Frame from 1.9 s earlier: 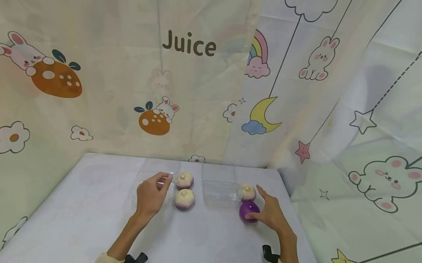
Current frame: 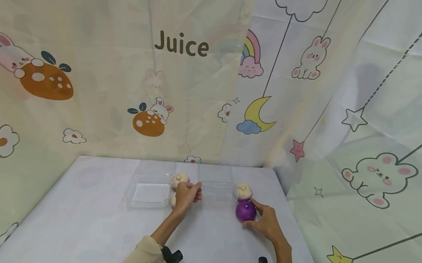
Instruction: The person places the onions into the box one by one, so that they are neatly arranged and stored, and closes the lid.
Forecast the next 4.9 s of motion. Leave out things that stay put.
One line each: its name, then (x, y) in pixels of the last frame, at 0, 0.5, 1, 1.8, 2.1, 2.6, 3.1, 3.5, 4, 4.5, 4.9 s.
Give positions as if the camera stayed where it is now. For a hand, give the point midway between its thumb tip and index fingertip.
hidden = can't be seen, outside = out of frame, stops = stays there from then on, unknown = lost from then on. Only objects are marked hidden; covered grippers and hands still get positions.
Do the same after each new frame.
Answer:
purple onion: (246, 211) (246, 211) (246, 212) (248, 212) (249, 212) (252, 212) (253, 211) (254, 211) (253, 210) stops
left hand: (201, 188) (202, 191) (201, 200) (201, 207) stops

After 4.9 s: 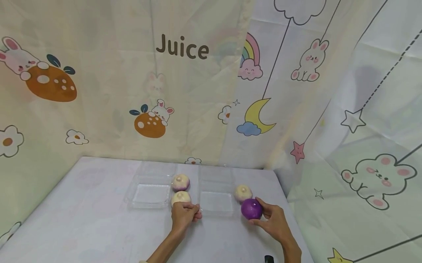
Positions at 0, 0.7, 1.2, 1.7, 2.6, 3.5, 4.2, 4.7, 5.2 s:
purple onion: (251, 209) (249, 208) (247, 206) (244, 204) (239, 201) (233, 201) (230, 200) (228, 199) (226, 199)
right hand: (254, 211) (251, 210) (249, 208) (246, 206) (242, 203) (235, 203) (232, 202) (231, 202) (228, 201)

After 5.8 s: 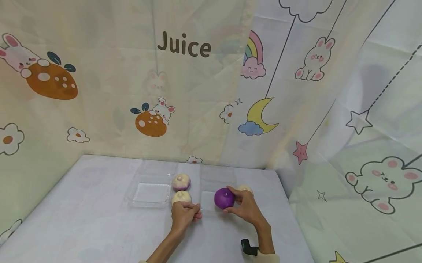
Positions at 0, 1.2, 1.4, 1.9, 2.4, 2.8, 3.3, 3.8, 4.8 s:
purple onion: (224, 199) (217, 198) (216, 198) (213, 198) (213, 198) (210, 198) stops
right hand: (227, 200) (219, 199) (218, 199) (215, 199) (213, 199) stops

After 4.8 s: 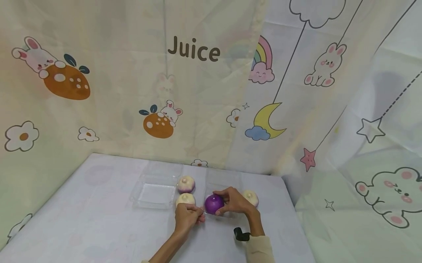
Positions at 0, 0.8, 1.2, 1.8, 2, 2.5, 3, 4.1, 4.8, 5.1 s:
right hand: (215, 204) (217, 204) (219, 202) (224, 200) (226, 199) (229, 198) (233, 197) (242, 194) (249, 195) (251, 195)

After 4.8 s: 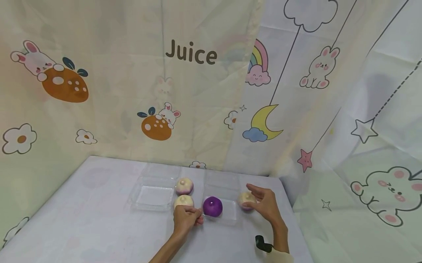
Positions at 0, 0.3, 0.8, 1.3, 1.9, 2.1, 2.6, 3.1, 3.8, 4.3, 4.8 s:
right hand: (247, 196) (249, 196) (252, 199) (253, 201) stops

